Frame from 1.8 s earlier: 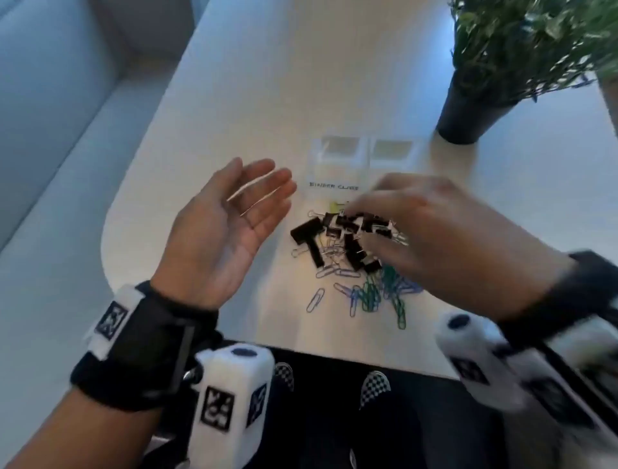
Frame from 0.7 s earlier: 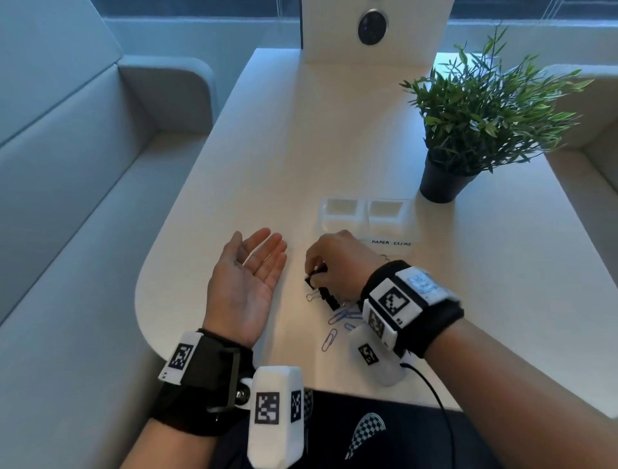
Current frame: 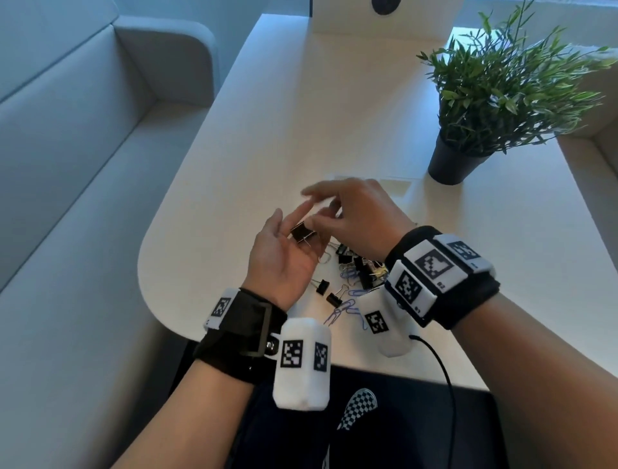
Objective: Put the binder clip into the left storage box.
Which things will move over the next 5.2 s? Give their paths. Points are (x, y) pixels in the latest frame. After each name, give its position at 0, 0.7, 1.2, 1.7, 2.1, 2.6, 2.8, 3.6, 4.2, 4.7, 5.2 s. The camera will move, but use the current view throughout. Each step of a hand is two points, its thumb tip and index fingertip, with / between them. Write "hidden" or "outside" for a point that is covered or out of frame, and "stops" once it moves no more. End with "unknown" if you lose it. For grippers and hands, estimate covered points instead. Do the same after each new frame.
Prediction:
large black binder clip: (302, 232) (270, 240) (289, 244) (290, 247) (310, 246) (290, 240) (294, 242) (277, 244) (300, 244) (301, 247) (303, 250)
left hand: (283, 209)/(317, 204) (267, 220)/(286, 213) (288, 223)/(308, 219) (290, 225)/(309, 223) (307, 223)/(329, 222) (285, 220)/(306, 216) (291, 221)/(311, 217) (276, 224)/(292, 219) (298, 224)/(316, 220) (301, 225)/(319, 221) (303, 227)/(322, 224)
right hand: (306, 215)/(299, 190) (332, 253)/(319, 249) (340, 271)/(330, 252) (350, 279)/(340, 280) (324, 230)/(321, 213) (340, 254)/(338, 252) (340, 253)/(339, 252) (324, 262)/(315, 259) (355, 269)/(351, 244) (363, 286)/(364, 274) (367, 280)/(363, 267)

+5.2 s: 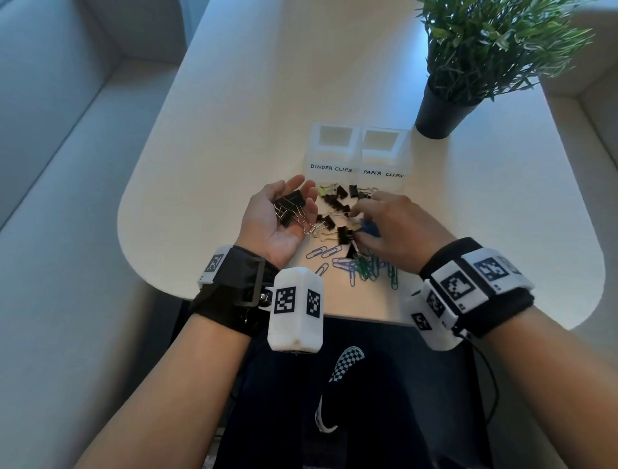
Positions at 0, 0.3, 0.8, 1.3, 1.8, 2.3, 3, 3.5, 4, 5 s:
large black binder clip: (289, 205) (274, 203) (255, 199) (267, 199) (269, 210) (271, 210) (255, 205) (271, 207) (306, 120) (342, 149)
black binder clip: hidden (313, 243) (313, 243) (313, 243) (313, 243) (313, 243) (314, 240) (287, 185) hidden hidden
left hand: (289, 182)/(307, 177) (273, 179)/(290, 174) (252, 176)/(270, 171) (263, 178)/(281, 172) (267, 186)/(286, 184) (269, 186)/(286, 184) (244, 179)/(269, 175) (265, 174)/(289, 170) (327, 100)/(319, 95) (280, 137)/(282, 130)
right hand: (354, 233)/(350, 221) (331, 224)/(326, 205) (328, 213)/(314, 205) (329, 195)/(321, 184) (330, 202)/(322, 195) (317, 193)/(312, 191) (314, 247)/(302, 233) (278, 197)/(277, 179) (379, 154)/(381, 141) (359, 183)/(344, 185)

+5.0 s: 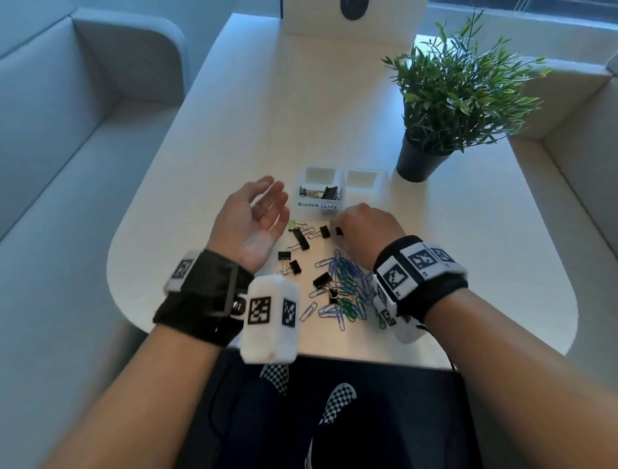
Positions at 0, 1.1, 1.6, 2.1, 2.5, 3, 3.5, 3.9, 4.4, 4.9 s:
yellow-green binder clip: (293, 225) (293, 225) (288, 223) (282, 220) (278, 217) (250, 231) (249, 234) (248, 236) (251, 242) (237, 241)
black binder clip: (300, 239) (300, 239) (300, 239) (300, 239) (300, 239) (300, 239) (252, 228) hidden hidden hidden
small black binder clip: (324, 232) (319, 229) (291, 224) hidden hidden hidden hidden hidden hidden hidden
left hand: (271, 185)/(273, 178) (246, 215)/(271, 210) (258, 215)/(275, 215) (237, 217)/(257, 213) (242, 219)/(260, 215) (240, 218)/(260, 212) (252, 222)/(268, 217) (239, 225)/(257, 218) (241, 229)/(257, 225) (227, 228)/(245, 223)
right hand: (345, 225)/(332, 226) (319, 227)/(308, 221) (290, 228)/(284, 214) (291, 224)/(287, 225) (272, 221)/(276, 219) (308, 244)/(281, 242) (262, 232)/(251, 214) (290, 267)/(286, 261) (294, 255)/(289, 257) (290, 250)/(292, 248)

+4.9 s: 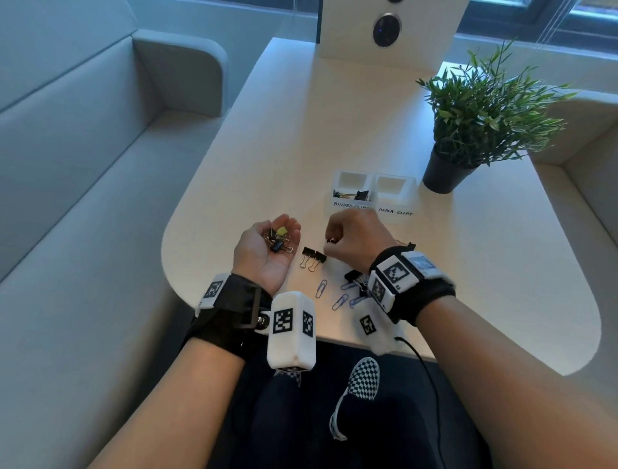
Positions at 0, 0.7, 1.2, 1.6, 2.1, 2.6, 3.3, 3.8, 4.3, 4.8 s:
yellow-green binder clip: (281, 232) (274, 229) (283, 229) (292, 229) (298, 235) hidden hidden hidden hidden hidden
small black binder clip: (309, 251) (310, 251) (320, 223) hidden hidden hidden hidden hidden hidden hidden
small black binder clip: (320, 257) (320, 257) (320, 257) (320, 257) (338, 216) hidden hidden hidden hidden hidden
black binder clip: (352, 276) (352, 276) (352, 276) (352, 276) (352, 276) (353, 274) (332, 227) hidden hidden hidden
left hand: (273, 220)/(290, 216) (263, 218)/(283, 214) (275, 218)/(292, 214) (281, 219)/(299, 213) (290, 222)/(306, 219) (292, 223)/(313, 218) (312, 222)/(332, 219) (352, 154)/(357, 153) (379, 162)/(382, 158) (347, 202)/(353, 200)
right hand: (327, 244)/(328, 242) (314, 254)/(299, 249) (317, 230)/(318, 225) (328, 231)/(317, 215) (329, 223)/(328, 217) (352, 280)/(349, 268) (331, 234)/(327, 224) (407, 236)/(397, 216) (406, 237)/(398, 228) (375, 245)/(368, 237)

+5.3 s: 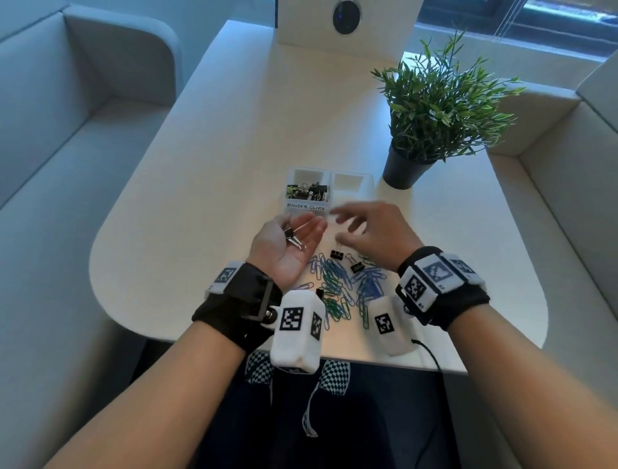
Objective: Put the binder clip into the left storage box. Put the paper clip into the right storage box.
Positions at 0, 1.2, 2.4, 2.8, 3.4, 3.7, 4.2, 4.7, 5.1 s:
small black binder clip: hidden (368, 249) (362, 248) (316, 246) hidden hidden hidden hidden hidden
small black binder clip: (357, 267) (357, 267) (357, 267) (357, 267) (352, 254) (345, 252) (311, 242) hidden hidden
black binder clip: (290, 234) (261, 245) (293, 252) hidden hidden hidden hidden hidden hidden
left hand: (290, 215)/(314, 216) (261, 225)/(281, 224) (296, 233)/(315, 236) (310, 233)/(331, 234) (288, 225)/(308, 225) (287, 226)/(308, 226) (300, 225)/(319, 226) (314, 178)/(325, 167) (322, 189)/(328, 188)
right hand: (335, 233)/(326, 209) (312, 299)/(306, 287) (363, 248)/(358, 245) (319, 242)/(321, 231) (341, 255)/(340, 257) (339, 261)/(336, 246) (322, 235)/(319, 227) (365, 228)/(365, 226) (381, 252)/(371, 234)

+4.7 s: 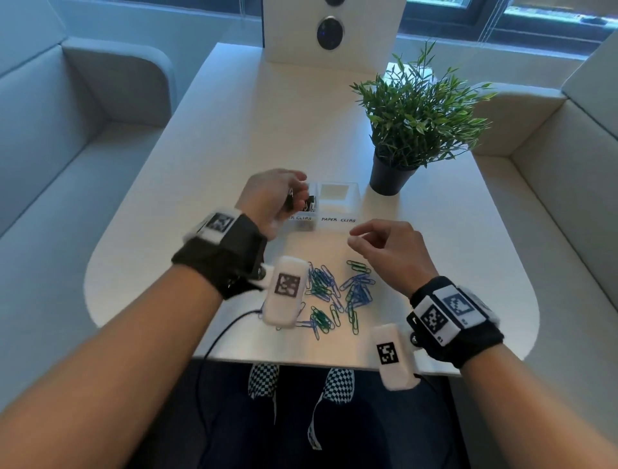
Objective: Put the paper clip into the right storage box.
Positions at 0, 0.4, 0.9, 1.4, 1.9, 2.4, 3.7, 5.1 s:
bunch of blue and green paper clips: (335, 295) (335, 295) (335, 295) (322, 296) (317, 295) (316, 290) (322, 270) (332, 208)
left hand: (296, 189)/(306, 179) (307, 200)/(314, 198) (307, 204)/(313, 199) (290, 346)/(284, 262) (289, 308)/(288, 261) (315, 305)/(308, 287) (315, 273)/(315, 269) (319, 271)/(324, 269)
right hand: (349, 236)/(349, 233) (367, 258)/(357, 240) (345, 300)/(335, 263) (347, 332)/(346, 262) (343, 309)/(342, 256) (326, 300)/(324, 270) (333, 279)/(321, 279) (336, 191)/(334, 183)

